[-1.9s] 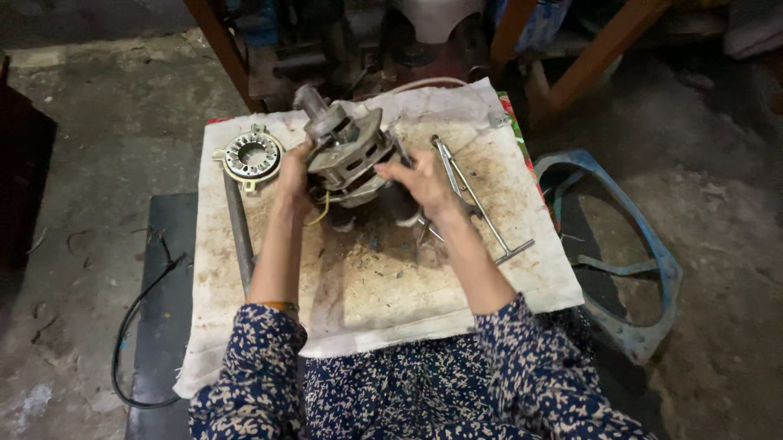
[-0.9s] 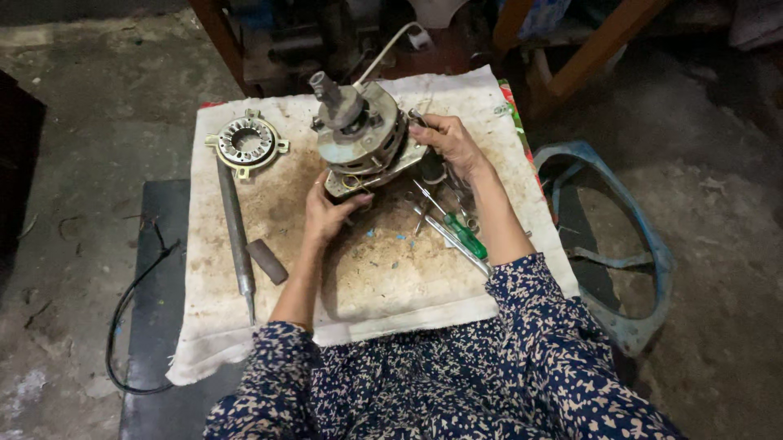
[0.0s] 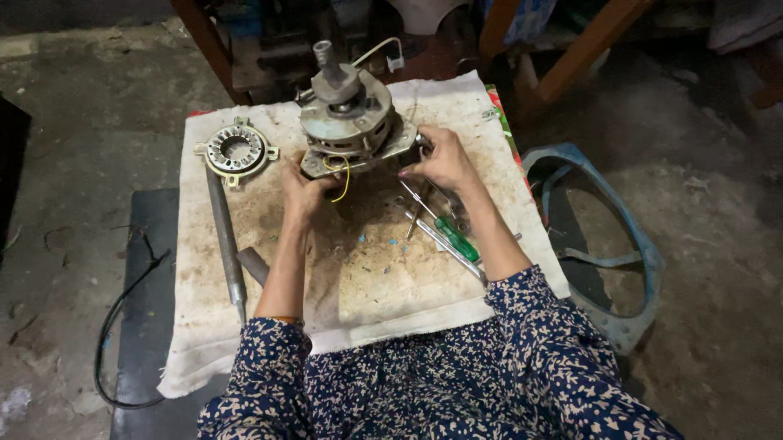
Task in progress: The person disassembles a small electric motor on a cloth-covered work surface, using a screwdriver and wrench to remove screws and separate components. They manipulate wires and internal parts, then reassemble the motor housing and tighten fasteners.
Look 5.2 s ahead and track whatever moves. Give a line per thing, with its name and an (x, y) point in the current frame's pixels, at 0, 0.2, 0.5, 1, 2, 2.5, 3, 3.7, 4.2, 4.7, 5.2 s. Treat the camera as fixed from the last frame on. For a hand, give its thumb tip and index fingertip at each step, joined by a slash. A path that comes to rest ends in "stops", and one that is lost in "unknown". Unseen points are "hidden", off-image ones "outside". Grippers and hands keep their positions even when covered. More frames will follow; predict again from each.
small metal electric motor: (350, 125) (331, 133) (322, 133) (323, 135) (342, 136) (336, 135) (341, 134) (363, 141) stops
silver ring spanner: (448, 171) (434, 174) (430, 175) (451, 181) (424, 194) (412, 185) (409, 196) (427, 217) (421, 222) (405, 228) (434, 203)
left hand: (334, 183)/(321, 156) (325, 178)/(292, 153) (321, 185)/(284, 155) (326, 184)/(285, 153) (336, 185)/(302, 156) (335, 186)/(303, 161) (338, 186)/(305, 161) (344, 191)/(306, 159) (342, 195)/(318, 184) (344, 197)/(318, 189) (347, 201)/(324, 191)
right hand: (399, 174)/(404, 137) (388, 175)/(396, 144) (376, 168)/(382, 132) (423, 163)/(421, 163) (397, 177)/(389, 164) (381, 172)/(377, 163) (380, 175)/(377, 168) (402, 189)/(400, 189) (402, 194)/(401, 202) (393, 191)/(389, 203) (396, 181)/(406, 199)

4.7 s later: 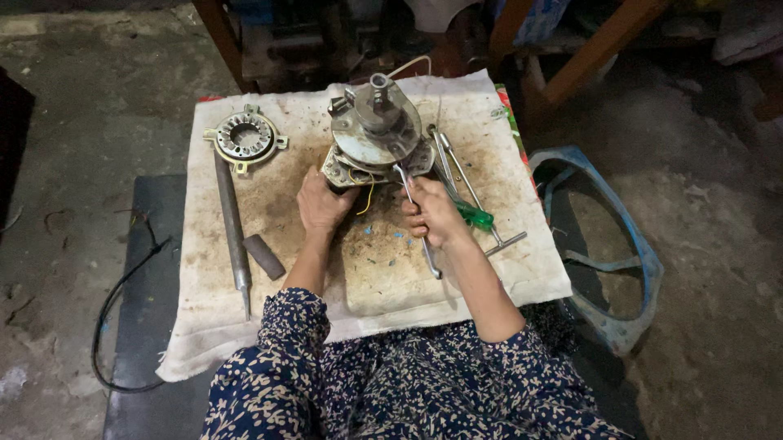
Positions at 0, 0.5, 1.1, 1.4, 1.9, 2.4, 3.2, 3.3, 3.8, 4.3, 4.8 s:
silver ring spanner: (418, 220) (449, 197) (451, 196) (455, 191) (456, 158) (447, 207) (426, 222) (426, 222) (435, 217) (459, 157) (429, 221)
right hand: (409, 181)/(404, 194) (412, 172)/(420, 191) (416, 175)/(427, 188) (411, 172)/(428, 187) (417, 163)/(428, 167) (428, 196)/(421, 179) (415, 203)/(406, 180) (416, 201)/(407, 178) (421, 201)/(408, 176) (454, 169)/(425, 161) (414, 203)/(409, 179)

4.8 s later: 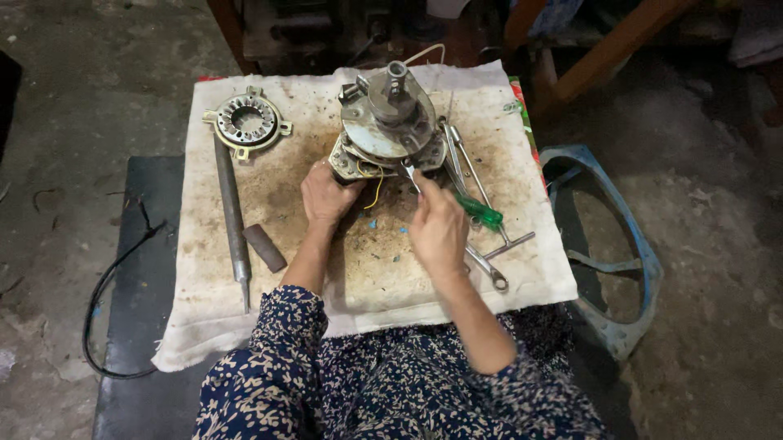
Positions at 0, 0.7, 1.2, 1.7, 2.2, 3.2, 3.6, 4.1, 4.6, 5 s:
silver ring spanner: (437, 215) (441, 213) (466, 150) (454, 204) (454, 204) (459, 199) (459, 146) (423, 217) (424, 221) (431, 217)
right hand: (423, 196)/(418, 171) (428, 195)/(416, 171) (458, 159)/(432, 150) (434, 191)/(427, 170) (434, 187)/(426, 169) (433, 178)/(424, 170) (442, 158)/(431, 149) (413, 186)/(409, 192) (411, 177)/(401, 193) (412, 175)/(407, 197)

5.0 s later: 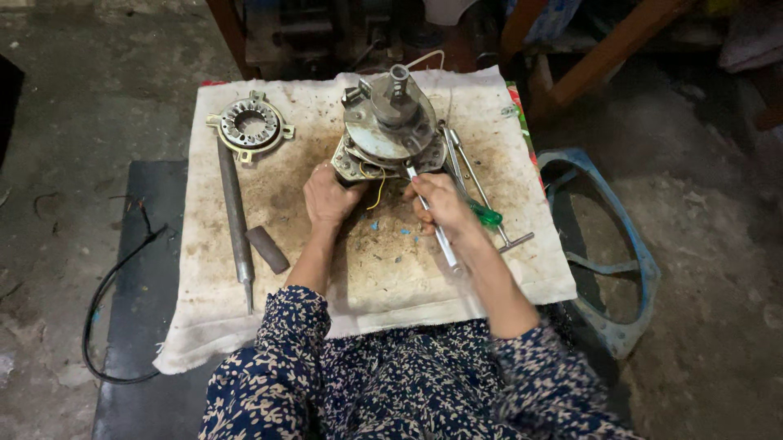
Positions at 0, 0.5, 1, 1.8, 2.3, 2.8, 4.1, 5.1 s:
silver ring spanner: (433, 218) (465, 176) (469, 199) (455, 192) (444, 193) (418, 214) stops
grey open-end wrench: (458, 181) (458, 181) (458, 181) (458, 181) (458, 181) (458, 181) (458, 198) (414, 219)
left hand: (365, 180)/(347, 168) (366, 182)/(346, 171) (365, 181)/(345, 171) (353, 172)/(336, 155) (345, 172)/(317, 153) stops
right hand: (414, 177)/(409, 198) (430, 170)/(435, 182) (432, 176)/(432, 176) (417, 169)/(434, 182) (405, 177)/(423, 190) (384, 211)/(391, 210) (432, 193)/(433, 185) (408, 225)/(414, 203)

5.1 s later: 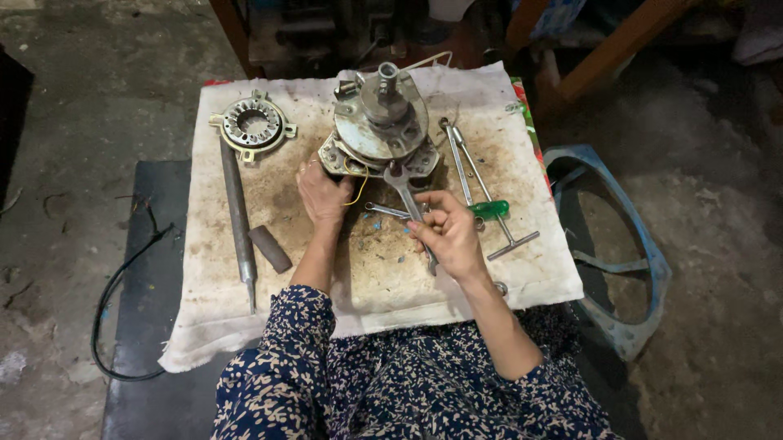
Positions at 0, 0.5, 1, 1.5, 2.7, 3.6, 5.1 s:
grey open-end wrench: (416, 218) (441, 227) (448, 187) (412, 217) (392, 221) (404, 230) (390, 218)
right hand: (411, 224)/(417, 202) (436, 212)/(433, 210) (452, 188)/(458, 180) (400, 214)/(399, 205) (379, 245)/(383, 183) (399, 224)/(389, 210) (397, 214)/(394, 191)

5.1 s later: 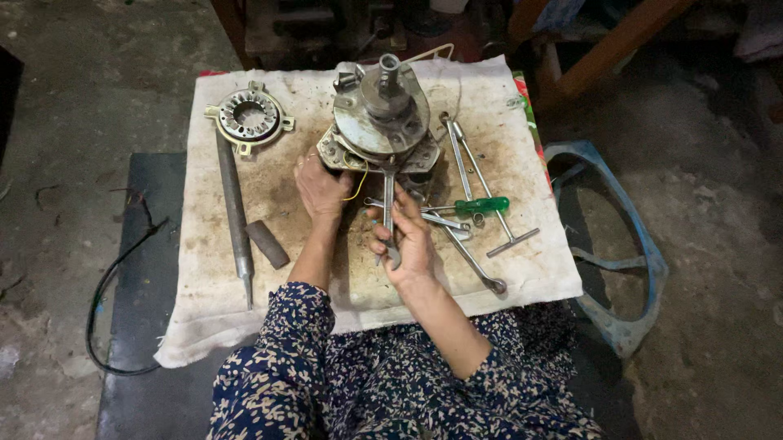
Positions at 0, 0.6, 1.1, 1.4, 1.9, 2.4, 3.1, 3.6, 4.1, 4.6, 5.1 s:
grey open-end wrench: (389, 213) (442, 183) (386, 211) (367, 208) (437, 179) (368, 208) (419, 195) (415, 201) (415, 206) stops
right hand: (396, 209)/(394, 186) (420, 180)/(418, 186) (381, 197)/(375, 204) (365, 190)/(358, 196) (416, 176)/(427, 187) (370, 188)/(363, 191) (398, 192)/(402, 204) (399, 194)/(408, 202) (397, 199)/(406, 192) (397, 200)/(406, 190) (406, 214)/(403, 189)

